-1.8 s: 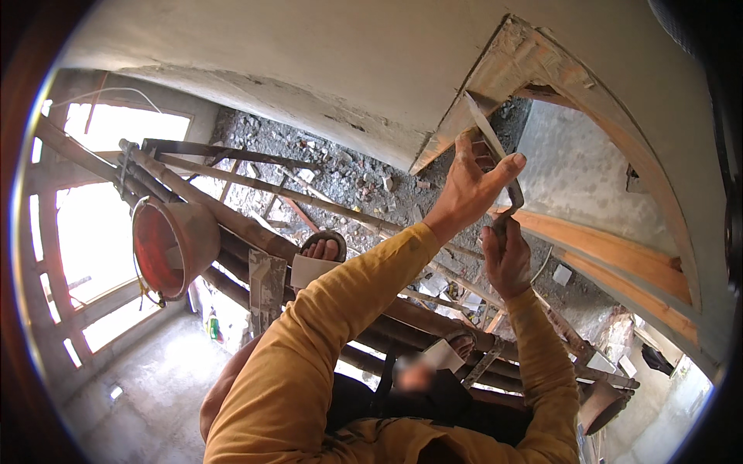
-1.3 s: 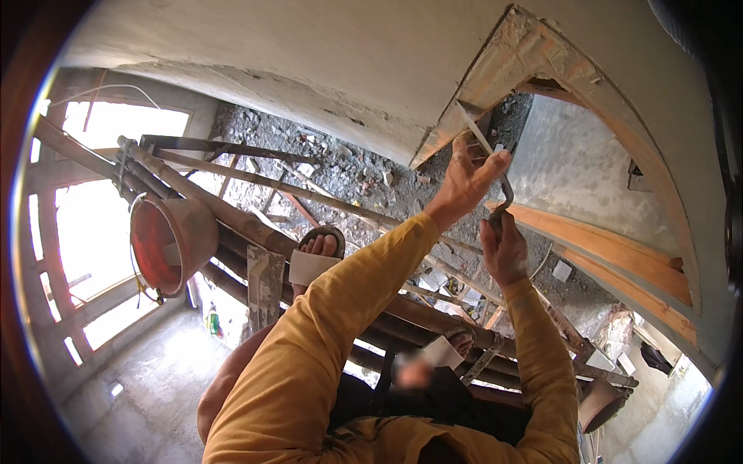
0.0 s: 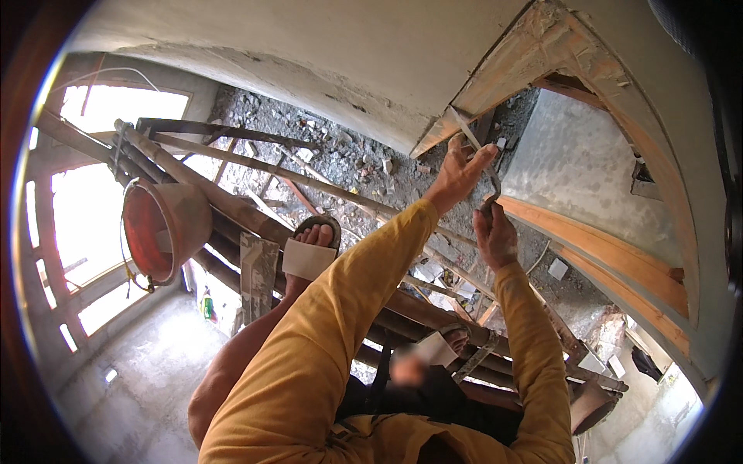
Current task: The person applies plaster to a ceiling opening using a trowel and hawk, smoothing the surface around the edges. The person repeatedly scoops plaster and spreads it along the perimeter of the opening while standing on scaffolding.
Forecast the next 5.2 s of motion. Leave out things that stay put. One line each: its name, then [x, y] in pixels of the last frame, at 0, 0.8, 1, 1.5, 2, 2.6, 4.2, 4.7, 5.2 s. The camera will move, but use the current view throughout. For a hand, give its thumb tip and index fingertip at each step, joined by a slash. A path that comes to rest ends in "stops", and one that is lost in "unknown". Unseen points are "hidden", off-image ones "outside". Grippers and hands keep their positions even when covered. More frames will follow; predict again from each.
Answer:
metal trowel with wooden handle: [481, 155] [474, 162] [467, 164] [464, 165] [464, 165] [477, 172] [397, 170] stops
left hand: [495, 148]/[476, 140] [481, 148]/[468, 154] [471, 149]/[458, 151] [472, 151]/[457, 161] [472, 151]/[456, 154] [475, 159]/[460, 154] [419, 133]/[419, 141] stops
right hand: [476, 214]/[485, 209] [469, 212]/[479, 206] [464, 212]/[474, 211] [454, 212]/[463, 210] [452, 217]/[459, 212] [457, 237]/[466, 230] [397, 190]/[386, 201] stops

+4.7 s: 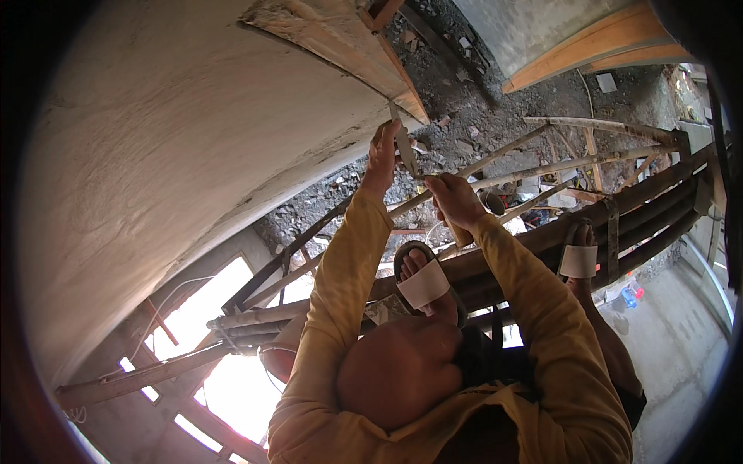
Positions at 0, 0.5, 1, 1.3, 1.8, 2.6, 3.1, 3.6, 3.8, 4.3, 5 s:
metal trowel with wooden handle: [411, 164] [408, 164] [406, 165] [404, 166] [427, 206] [458, 135] [535, 42] [569, 13] [546, 8] [529, 9] [490, 8]
left hand: [393, 122]/[402, 123] [392, 123]/[398, 123] [391, 124]/[396, 121] [389, 126]/[394, 121] [378, 144]/[377, 150] [363, 135]/[399, 116] [393, 152]/[402, 138] [545, 154]/[523, 106] [545, 162]/[519, 118] [495, 166]/[480, 143] [479, 155]/[470, 139]
right hand: [428, 179]/[430, 193] [425, 183]/[429, 198] [425, 187]/[426, 200] [426, 190]/[428, 203] [457, 231]/[466, 227] [476, 194]/[488, 183] [562, 113]/[575, 111] [590, 75]/[602, 83] [569, 68]/[583, 75] [545, 68]/[567, 75] [531, 76]/[556, 76]

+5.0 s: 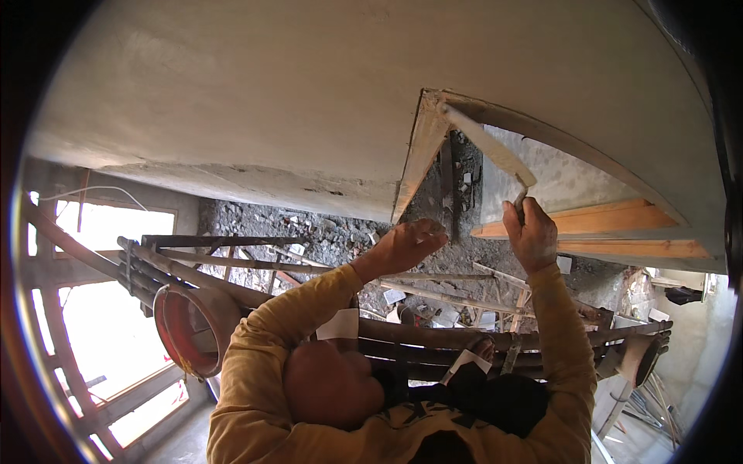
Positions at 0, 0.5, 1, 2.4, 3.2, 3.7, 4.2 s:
metal trowel with wooden handle: [506, 160] [516, 273] [511, 356] [721, 239] [722, 227] [721, 224] [719, 220]
left hand: [442, 242]/[440, 231] [434, 245]/[435, 230] [634, 250]/[684, 231] unknown
right hand: [504, 210]/[519, 218] [511, 283]/[518, 282] [514, 383]/[516, 373] [712, 236]/[709, 231] [714, 219]/[710, 216] [713, 216]/[709, 211] [711, 213]/[707, 209]

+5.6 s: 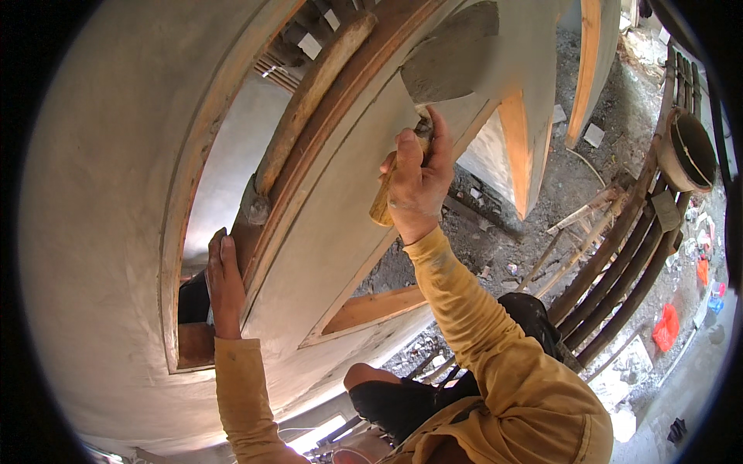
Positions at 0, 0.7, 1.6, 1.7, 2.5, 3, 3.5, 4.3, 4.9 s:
metal trowel with wooden handle: [439, 79] [553, 172] [610, 291] [602, 225] [463, 56] [453, 53] [452, 57] stops
left hand: [225, 239]/[221, 230] [225, 236]/[221, 228] [226, 228]/[220, 219] [229, 226]/[222, 214] unknown
right hand: [408, 132]/[422, 109] [549, 223]/[561, 202] [606, 302]/[613, 289] [595, 267]/[596, 254] [441, 98]/[434, 104] [429, 94]/[422, 102] stops

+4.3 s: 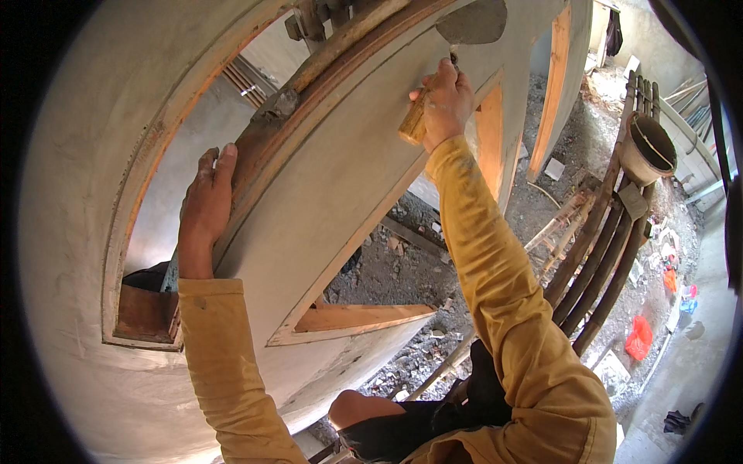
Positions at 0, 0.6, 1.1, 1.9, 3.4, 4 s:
metal trowel with wooden handle: [466, 34] [464, 35] [458, 38] [446, 49] [422, 70] [412, 80]
right hand: [447, 61]/[438, 69] [444, 60]/[433, 70] [437, 66]/[427, 76] [422, 80]/[413, 91] [395, 107]/[388, 116] [386, 119]/[379, 127]

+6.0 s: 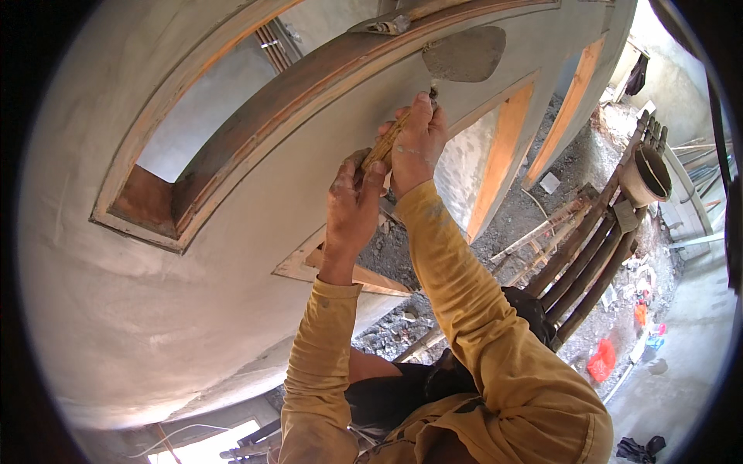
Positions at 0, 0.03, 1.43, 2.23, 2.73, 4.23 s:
metal trowel with wooden handle: [453, 66] [452, 68] [423, 83] [400, 98] [388, 106] [334, 145]
left hand: [380, 163]/[377, 155] [379, 165]/[376, 157] [346, 190]/[343, 177] [325, 210]/[325, 196] [313, 218]/[315, 201] [274, 253]/[278, 234]
right hand: [423, 95]/[412, 107] [422, 96]/[411, 108] [390, 115]/[380, 126] [368, 133]/[359, 144] [355, 142]/[349, 150] [304, 182]/[305, 189]

